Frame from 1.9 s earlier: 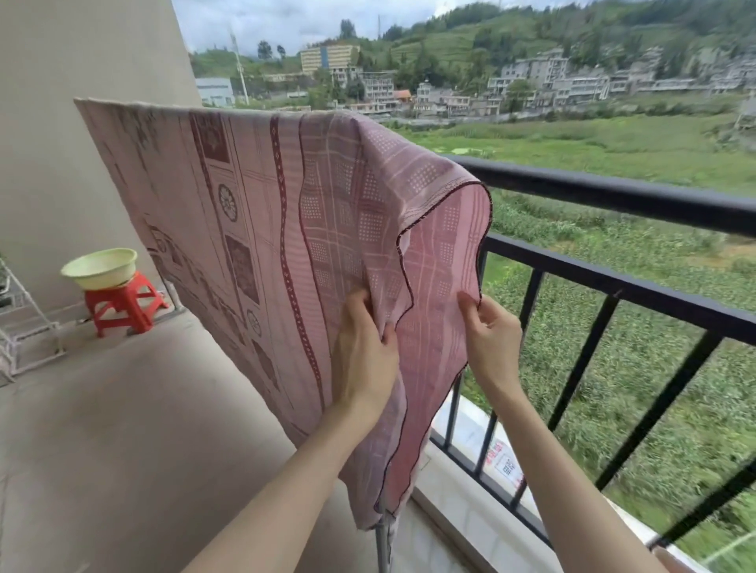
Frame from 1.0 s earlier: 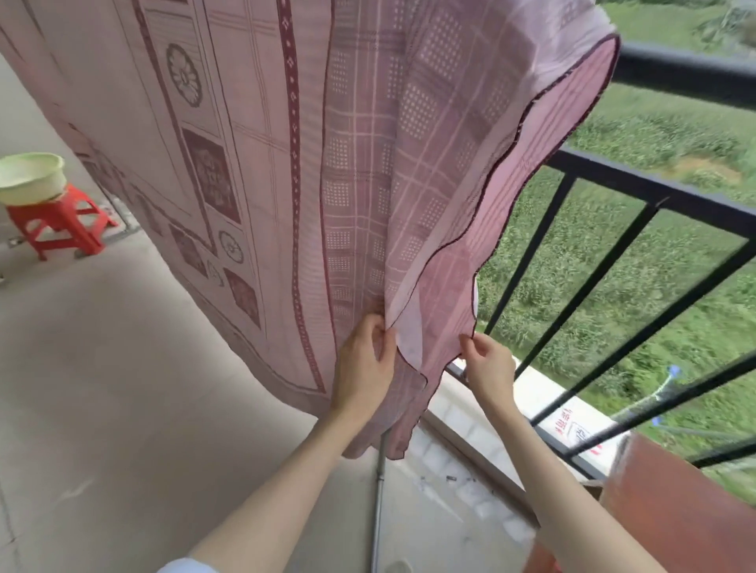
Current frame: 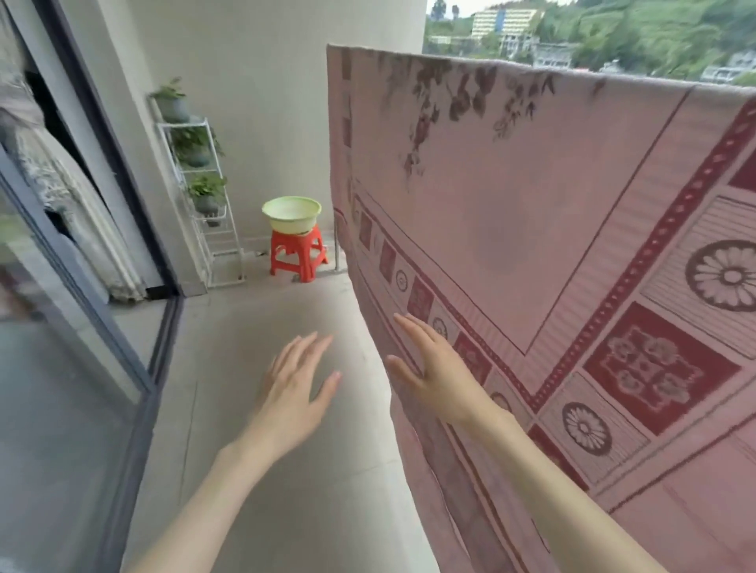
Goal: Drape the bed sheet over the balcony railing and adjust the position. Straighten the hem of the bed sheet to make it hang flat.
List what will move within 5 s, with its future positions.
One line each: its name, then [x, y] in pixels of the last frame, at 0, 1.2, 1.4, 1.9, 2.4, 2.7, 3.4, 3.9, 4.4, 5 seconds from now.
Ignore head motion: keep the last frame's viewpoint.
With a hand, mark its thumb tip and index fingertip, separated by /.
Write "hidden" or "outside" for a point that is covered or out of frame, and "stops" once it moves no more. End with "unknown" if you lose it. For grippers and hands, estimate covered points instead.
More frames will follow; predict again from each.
pink patterned bed sheet: [543, 272] [543, 272] [543, 272] [543, 272] [467, 76] [516, 76] [679, 85] outside outside outside
left hand: [334, 375]/[329, 330] [283, 108]/[286, 100] [294, 105]/[302, 102] [349, 69]/[353, 65] [452, 25]/[460, 22] [506, 21]/[504, 24] [642, 34]/[644, 42] outside outside outside
right hand: [385, 354]/[394, 309] [305, 101]/[312, 77] [316, 96]/[322, 74] [368, 42]/[374, 28] [457, 25]/[465, 35] [509, 21]/[516, 29] [642, 23]/[648, 31] outside outside outside

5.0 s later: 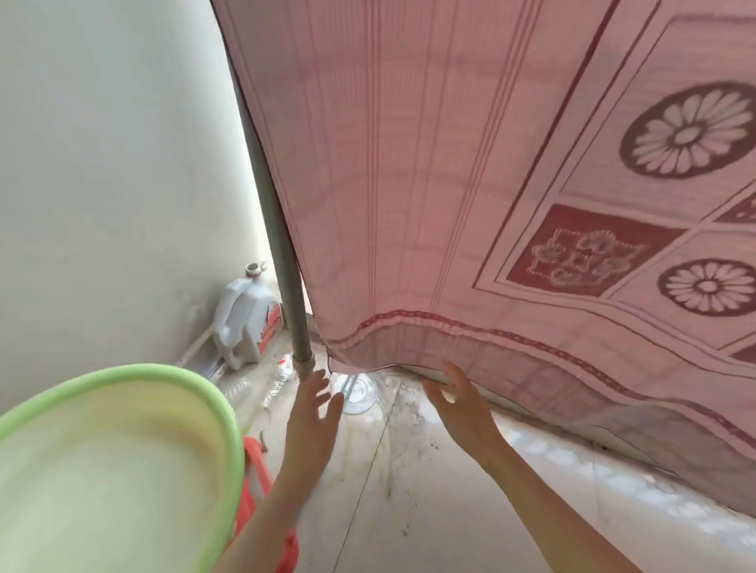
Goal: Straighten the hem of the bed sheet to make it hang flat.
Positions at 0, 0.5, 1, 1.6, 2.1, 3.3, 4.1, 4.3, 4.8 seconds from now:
pink patterned bed sheet: [508, 201] [508, 201] [438, 334] [419, 335] [396, 353] [372, 365] [368, 378] [374, 375] [390, 362]
left hand: [343, 390]/[328, 369] [344, 369]/[314, 348] [338, 381]/[352, 380] [321, 402]/[320, 401] [281, 416]/[282, 418] [263, 423]/[266, 421] [264, 415]/[263, 421] [257, 400]/[259, 406] [255, 395]/[257, 396]
right hand: [425, 379]/[441, 352] [422, 381]/[424, 376] [432, 400]/[429, 397] [425, 422]/[423, 418] [344, 430]/[344, 431] [297, 446]/[304, 450] [332, 448]/[331, 428] [366, 438]/[367, 418] [383, 434]/[385, 427]

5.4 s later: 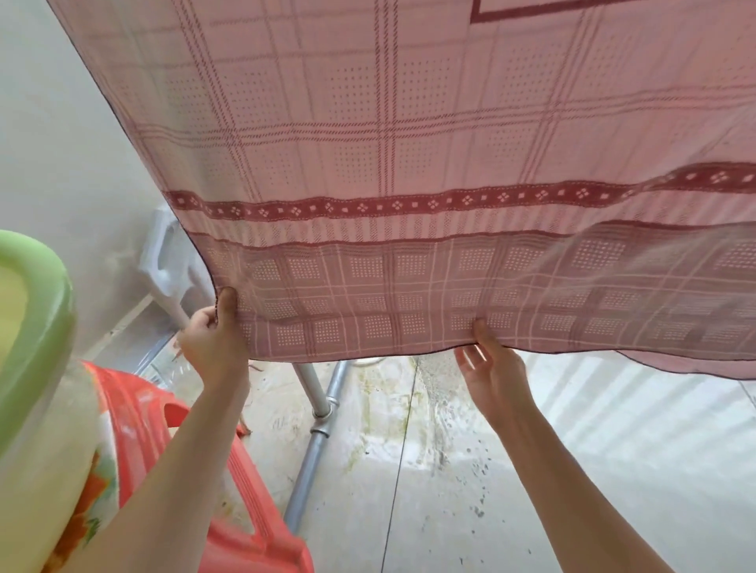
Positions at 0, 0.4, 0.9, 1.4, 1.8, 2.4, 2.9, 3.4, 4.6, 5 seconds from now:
pink patterned bed sheet: [437, 177] [434, 185] [435, 176] [429, 180] [441, 190] [428, 199] [432, 207] [459, 193] [613, 200] [636, 199]
left hand: [226, 289]/[231, 322] [222, 281]/[229, 306] [239, 329]/[242, 326] [243, 315]/[250, 315] [256, 302]/[261, 300] [284, 323]/[289, 315] [271, 313]/[271, 321] [382, 346]/[389, 344] [441, 336]/[451, 332] [453, 338]/[464, 335]
right hand: [470, 324]/[471, 314] [455, 334]/[455, 327] [465, 335]/[470, 326] [429, 303]/[395, 313] [400, 331]/[399, 321] [396, 309]/[393, 300] [379, 319]/[367, 318] [465, 333]/[452, 325] [699, 350]/[693, 331] [709, 369]/[705, 352]

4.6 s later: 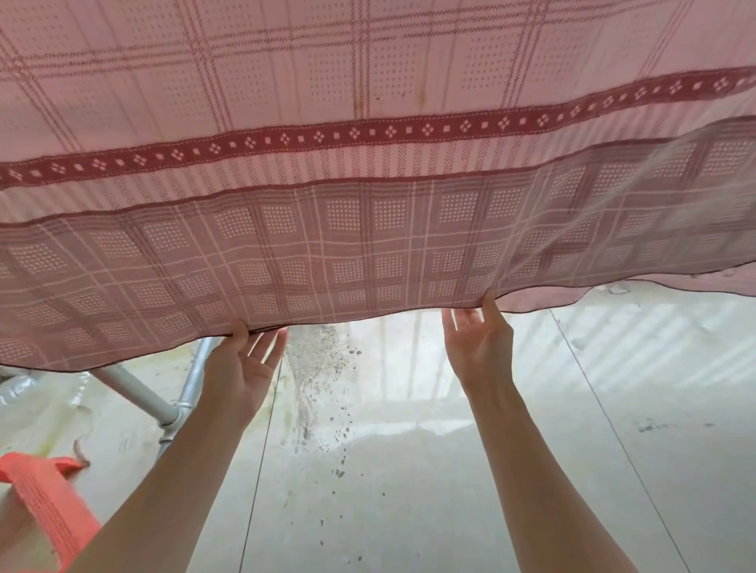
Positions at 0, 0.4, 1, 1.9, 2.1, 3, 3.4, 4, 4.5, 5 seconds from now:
pink patterned bed sheet: [378, 160] [400, 157] [384, 136] [442, 119] [514, 117] [600, 153] [607, 151] [680, 138] [736, 148] [740, 148]
left hand: [248, 319]/[254, 313] [263, 319]/[268, 314] [258, 338]/[257, 322] [363, 302]/[367, 299] [460, 304]/[463, 298] [515, 290]/[505, 279] [497, 292]/[500, 288] [503, 284]/[505, 283] [667, 289]/[668, 281] [633, 312]/[647, 312]
right hand: [470, 288]/[468, 273] [484, 303]/[481, 289] [503, 307]/[503, 293] [589, 294]/[574, 288] [591, 302]/[585, 293] [657, 275]/[659, 268] [654, 278]/[652, 269] outside/[738, 249] outside/[754, 273] [754, 290]/[745, 277]

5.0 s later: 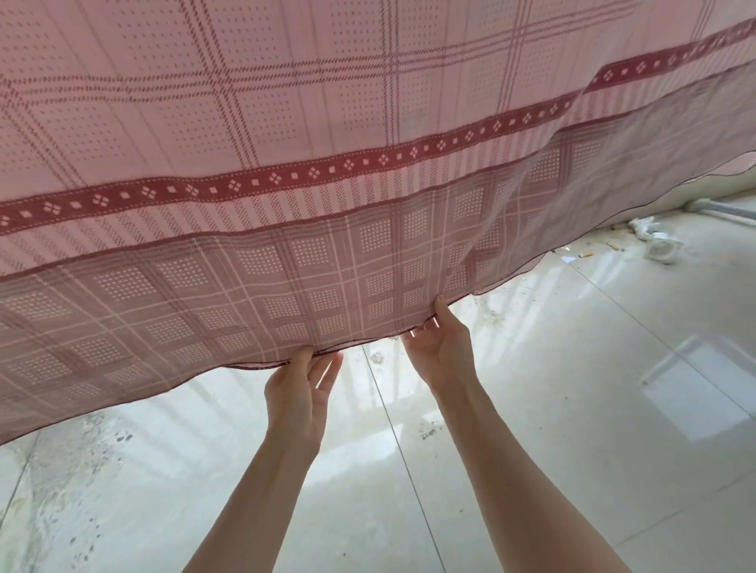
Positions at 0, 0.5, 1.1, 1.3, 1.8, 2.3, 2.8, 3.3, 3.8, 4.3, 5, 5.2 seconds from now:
pink patterned bed sheet: [360, 165] [365, 166] [376, 160] [376, 152] [339, 138] [376, 124] [502, 109] [517, 104] [543, 115] [537, 131] [529, 129] [529, 140]
left hand: [317, 346]/[318, 346] [290, 342]/[296, 340] [296, 344]/[306, 344] [286, 341]/[294, 338] [268, 335]/[275, 327] [321, 315]/[315, 310] [473, 268]/[466, 257] [464, 279]/[470, 265] [454, 281]/[458, 271] [455, 284]/[460, 275] [454, 285]/[459, 280] [458, 287]/[463, 281]
right hand: [429, 295]/[419, 284] [483, 274]/[487, 262] [481, 297]/[485, 284] [477, 280]/[485, 266] [467, 259]/[463, 255] [490, 284]/[489, 280] [517, 259]/[498, 259] [570, 206]/[523, 217] [613, 202]/[593, 201] [613, 233]/[608, 228] [619, 227]/[618, 221] [620, 238]/[618, 232]

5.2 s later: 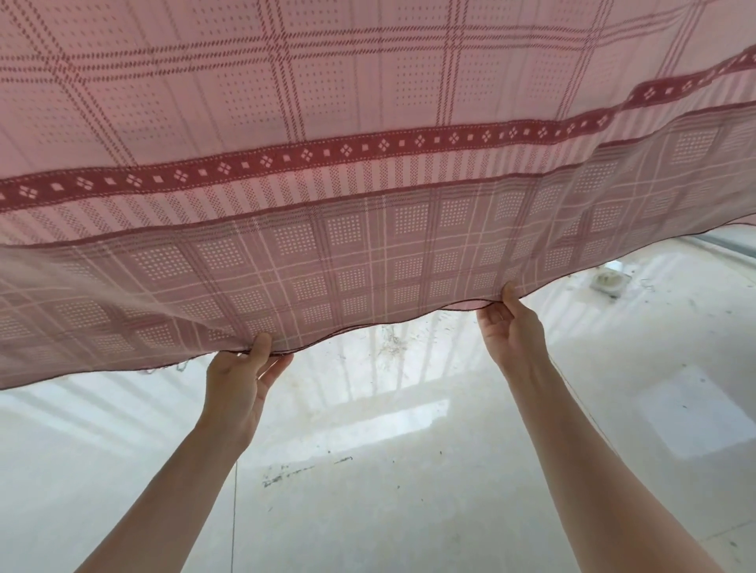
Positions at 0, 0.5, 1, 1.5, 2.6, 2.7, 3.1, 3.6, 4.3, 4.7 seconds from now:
pink patterned bed sheet: [372, 160] [416, 137] [497, 161] [503, 170] [507, 131] [509, 117] [609, 94] [660, 83] [635, 112] [614, 107]
left hand: [269, 335]/[273, 329] [291, 299]/[299, 296] [455, 302]/[455, 295] [463, 299]/[464, 296] [435, 306]/[428, 292] [430, 298]/[412, 283] [552, 284]/[545, 280] [604, 261]/[597, 254] [558, 251]/[557, 241] [544, 263]/[548, 255]
right hand: [497, 284]/[495, 276] [498, 280]/[499, 271] [561, 261]/[546, 251] [574, 280]/[571, 272] [645, 256]/[642, 243] [686, 252]/[661, 244] [724, 235]/[683, 242] [730, 176]/[698, 180] [663, 236]/[657, 233] [678, 223]/[681, 214]

